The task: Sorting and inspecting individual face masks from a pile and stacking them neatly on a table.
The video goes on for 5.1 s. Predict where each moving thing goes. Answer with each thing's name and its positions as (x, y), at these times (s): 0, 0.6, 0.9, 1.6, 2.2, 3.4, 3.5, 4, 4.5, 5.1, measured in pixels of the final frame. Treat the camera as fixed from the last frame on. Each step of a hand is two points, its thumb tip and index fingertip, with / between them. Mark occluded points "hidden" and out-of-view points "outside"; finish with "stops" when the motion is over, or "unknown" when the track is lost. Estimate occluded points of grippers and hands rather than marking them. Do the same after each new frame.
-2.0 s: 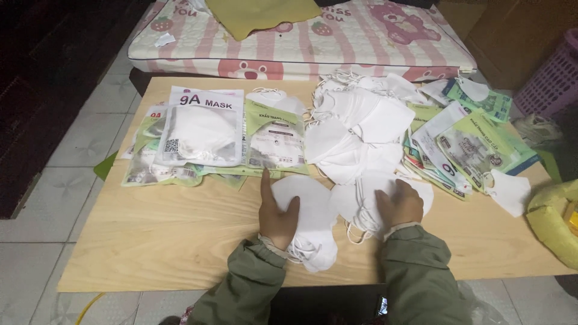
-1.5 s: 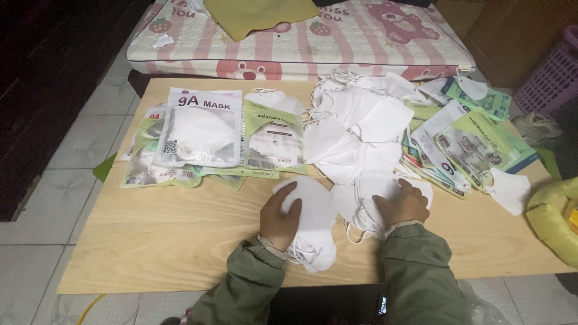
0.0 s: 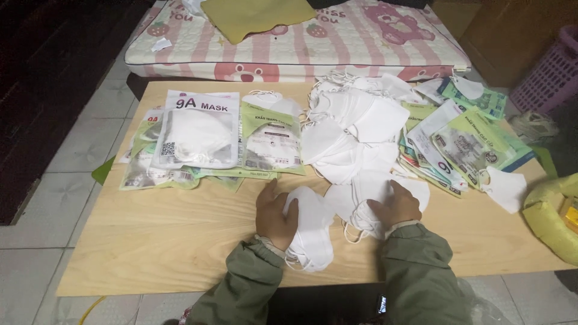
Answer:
stack of white face masks: (308, 227) (308, 228) (308, 228) (308, 228) (310, 245) (310, 249) (310, 249) (310, 243) (309, 243) (310, 252)
white folded face mask: (377, 196) (377, 196) (379, 197) (382, 188) (309, 203) (305, 194) (303, 196) (302, 200) (302, 203) hidden
white folded face mask: hidden hidden hidden hidden (380, 199) (380, 199) (380, 199) (380, 199) (373, 197) (311, 210)
left hand: (294, 200)/(290, 195) (297, 198)/(298, 193) (296, 199)/(297, 197) (296, 198)/(296, 199) (292, 194)/(298, 197) (302, 198)/(293, 181) (300, 200)/(303, 191) (296, 200)/(300, 192) (296, 200)/(299, 193) (292, 189)/(298, 198)
right hand: (372, 201)/(392, 184) (370, 202)/(403, 180) (371, 202)/(394, 189) (393, 193)/(392, 187) (323, 203)/(320, 197) (327, 192)/(330, 181) (325, 193)/(325, 183) (368, 206)/(379, 191) (379, 204)/(379, 196) (325, 209)/(317, 197)

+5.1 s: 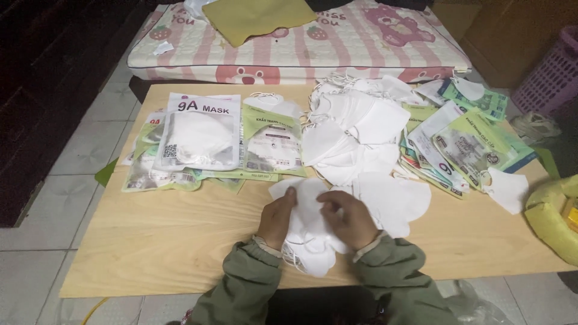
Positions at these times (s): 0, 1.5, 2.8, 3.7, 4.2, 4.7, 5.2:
stack of white face masks: (312, 253) (311, 234) (312, 242) (314, 234) stops
white folded face mask: (383, 201) (377, 199) (311, 204) (313, 215) stops
left hand: (294, 190)/(299, 199) (296, 199)/(291, 189) (294, 195)/(292, 190) (299, 198)/(280, 175) (296, 203)/(298, 191) (297, 201)/(299, 192) (296, 197)/(298, 191)
right hand: (326, 210)/(319, 199) (379, 204)/(379, 194) (327, 190)/(339, 174) (331, 197)/(332, 180) (357, 202)/(363, 190) (372, 208)/(372, 197) (375, 193)/(375, 184)

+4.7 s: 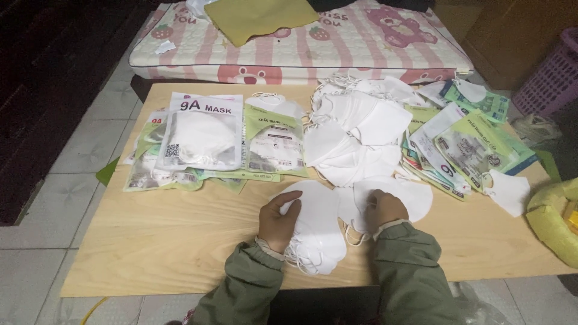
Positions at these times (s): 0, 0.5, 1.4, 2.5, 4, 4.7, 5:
white folded face mask: (372, 200) (375, 198) (319, 203) (314, 216) hidden hidden hidden
white folded face mask: hidden hidden (381, 196) (373, 193) (316, 216) stops
left hand: (297, 202)/(300, 192) (296, 198)/(299, 192) (292, 197)/(296, 196) (294, 199)/(285, 178) (297, 200)/(295, 192) stops
right hand: (372, 208)/(372, 198) (376, 194)/(376, 184) (335, 213)/(340, 195) (384, 188)/(383, 184) (348, 208)/(358, 198) (357, 210)/(365, 198) (360, 210)/(368, 197)

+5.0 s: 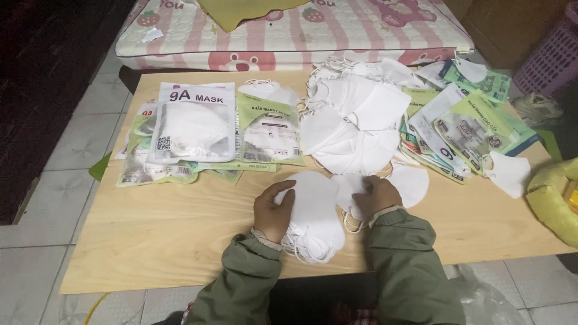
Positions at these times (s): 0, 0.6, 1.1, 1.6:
white folded face mask: (356, 194) (369, 189) (309, 196) (310, 199)
right hand: (357, 197)/(366, 182) (388, 184)/(390, 178) (322, 194)/(323, 186) (367, 200)/(381, 186)

